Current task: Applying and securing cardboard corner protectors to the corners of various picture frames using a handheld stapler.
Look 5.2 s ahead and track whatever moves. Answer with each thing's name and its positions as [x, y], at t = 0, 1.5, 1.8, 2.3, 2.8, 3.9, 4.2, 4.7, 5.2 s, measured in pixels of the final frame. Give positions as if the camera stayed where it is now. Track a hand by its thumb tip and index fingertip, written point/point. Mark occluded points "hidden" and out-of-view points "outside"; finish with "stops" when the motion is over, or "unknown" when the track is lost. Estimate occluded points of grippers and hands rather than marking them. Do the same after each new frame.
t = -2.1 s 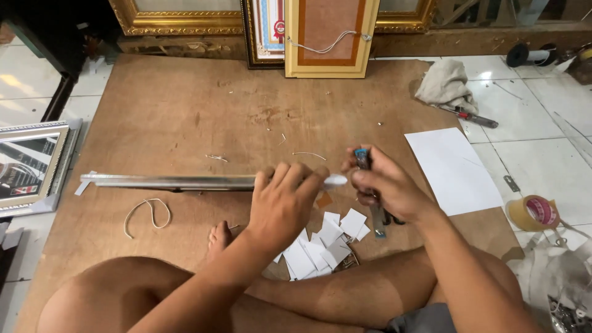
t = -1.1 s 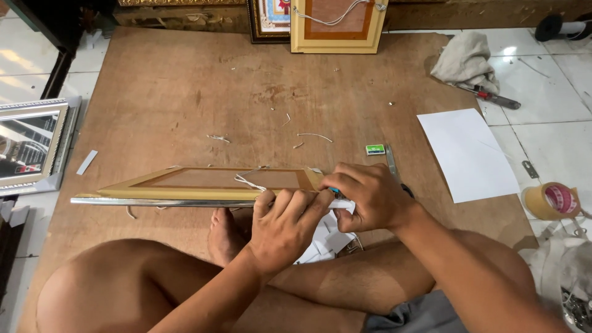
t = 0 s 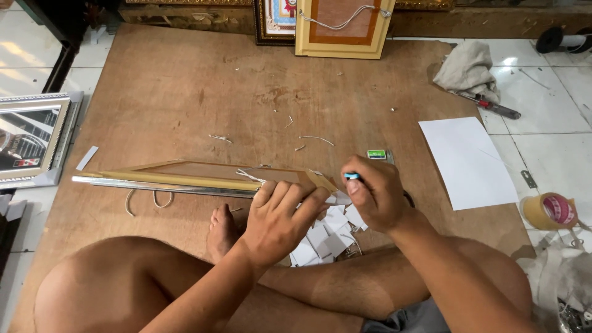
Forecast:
silver picture frame with portrait: [211, 180] [208, 177] [205, 184] [196, 182] [226, 185] [223, 165] [213, 175] [216, 180] [214, 181]
blue-tipped handheld stapler: [352, 178] [358, 184] [371, 193] [371, 190] [368, 190] [363, 174] [357, 185] [332, 188] [331, 193]
white cardboard corner protector: [338, 198] [336, 191] [337, 203] [342, 201] [332, 195] [333, 170] [329, 187] [327, 200] [328, 201]
left hand: [325, 200]/[322, 195] [328, 191]/[321, 174] [324, 190]/[324, 188] [338, 185]/[346, 184] [333, 168]/[330, 172] [71, 164]/[95, 135] [80, 174]/[109, 162] [89, 178]/[111, 175] [96, 173]/[116, 169]
right hand: [352, 182]/[343, 186] [327, 203]/[337, 181] [328, 214]/[344, 193] [330, 209]/[348, 193] [325, 206]/[340, 187] [357, 185]/[351, 172] [352, 212]/[352, 181] [332, 210]/[322, 179] [333, 206]/[328, 191]

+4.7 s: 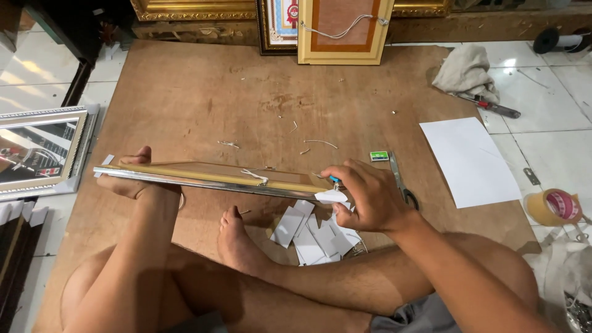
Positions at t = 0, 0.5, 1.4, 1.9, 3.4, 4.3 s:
silver picture frame with portrait: [225, 179] [224, 178] [240, 105] [249, 133] [281, 109] [282, 103]
blue-tipped handheld stapler: [336, 182] [335, 186] [376, 165] [340, 204] [394, 104] [369, 116]
white cardboard corner protector: [331, 197] [332, 196] [69, 78] [156, 83] [176, 55] [180, 45]
white cardboard corner protector: hidden hidden hidden hidden [363, 73] [363, 61]
left hand: [107, 178]/[128, 175] [113, 174]/[132, 169] outside [346, 101]/[327, 81] [345, 103]/[358, 58] [358, 75]/[351, 58]
right hand: [336, 203]/[325, 173] [337, 199]/[331, 186] [357, 165]/[362, 154] [343, 229]/[344, 213] [369, 86]/[378, 99] [353, 101]/[375, 68]

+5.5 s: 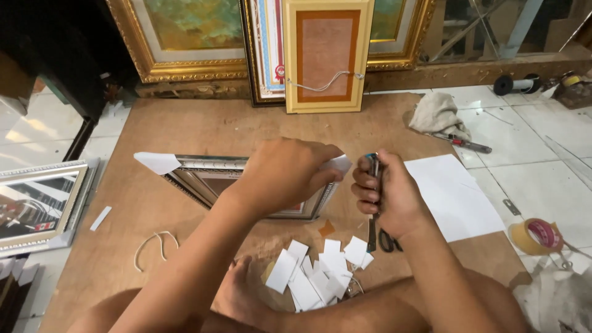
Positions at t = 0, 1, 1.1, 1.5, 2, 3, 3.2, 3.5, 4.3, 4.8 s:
silver picture frame with portrait: [242, 187] [234, 278] [234, 279] [233, 280] [219, 232] [257, 181] [257, 182] [259, 185] [228, 207] [223, 260]
blue-tipped handheld stapler: [373, 180] [346, 284] [344, 286] [341, 291] [388, 238] [380, 156] [372, 164] [366, 170] [364, 181] [330, 251]
white cardboard corner protector: [156, 163] [125, 312] [126, 314] [127, 310] [127, 229] [167, 142] [168, 142] [167, 146] [135, 193] [117, 267]
white cardboard corner protector: [339, 165] [339, 322] [338, 322] [340, 316] [336, 238] [337, 153] [338, 153] [337, 159] [334, 204] [340, 277]
left hand: [328, 177]/[330, 161] [320, 316]/[327, 290] [318, 320]/[328, 294] [317, 317]/[325, 295] [324, 250]/[323, 238] [333, 144]/[333, 144] [333, 147]/[331, 145] [337, 150]/[328, 135] [327, 199]/[318, 205] [321, 266]/[314, 257]
right hand: [381, 151]/[368, 166] [350, 319]/[339, 268] [351, 318]/[340, 270] [347, 309]/[337, 278] [352, 249]/[358, 223] [380, 146]/[374, 152] [336, 165]/[347, 126] [335, 165]/[340, 142] [368, 169]/[357, 186] [335, 282]/[315, 238]

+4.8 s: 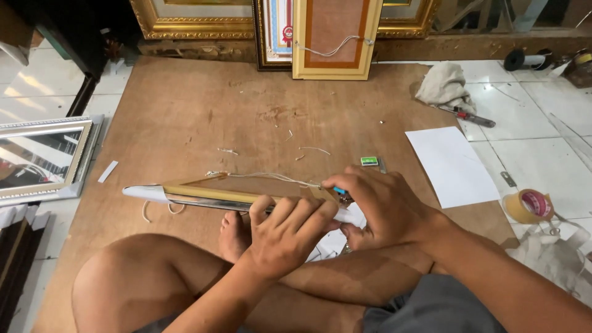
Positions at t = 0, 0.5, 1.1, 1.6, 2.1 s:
silver picture frame with portrait: [242, 196] [242, 198] [239, 196] [244, 147] [274, 110]
blue-tipped handheld stapler: [342, 194] [338, 215] [339, 206] [372, 141] [339, 155]
white cardboard corner protector: [146, 193] [146, 200] [147, 190] [161, 119] [206, 35]
white cardboard corner protector: [351, 216] [341, 227] [342, 217] [347, 143] [351, 58]
left hand: [334, 206]/[329, 196] [333, 233]/[326, 213] [331, 222]/[320, 211] [328, 145]/[327, 135] [211, 114]/[217, 124]
right hand: [344, 224]/[330, 181] [338, 230]/[324, 200] [333, 227]/[321, 193] [346, 149]/[355, 120] [324, 150]/[336, 137]

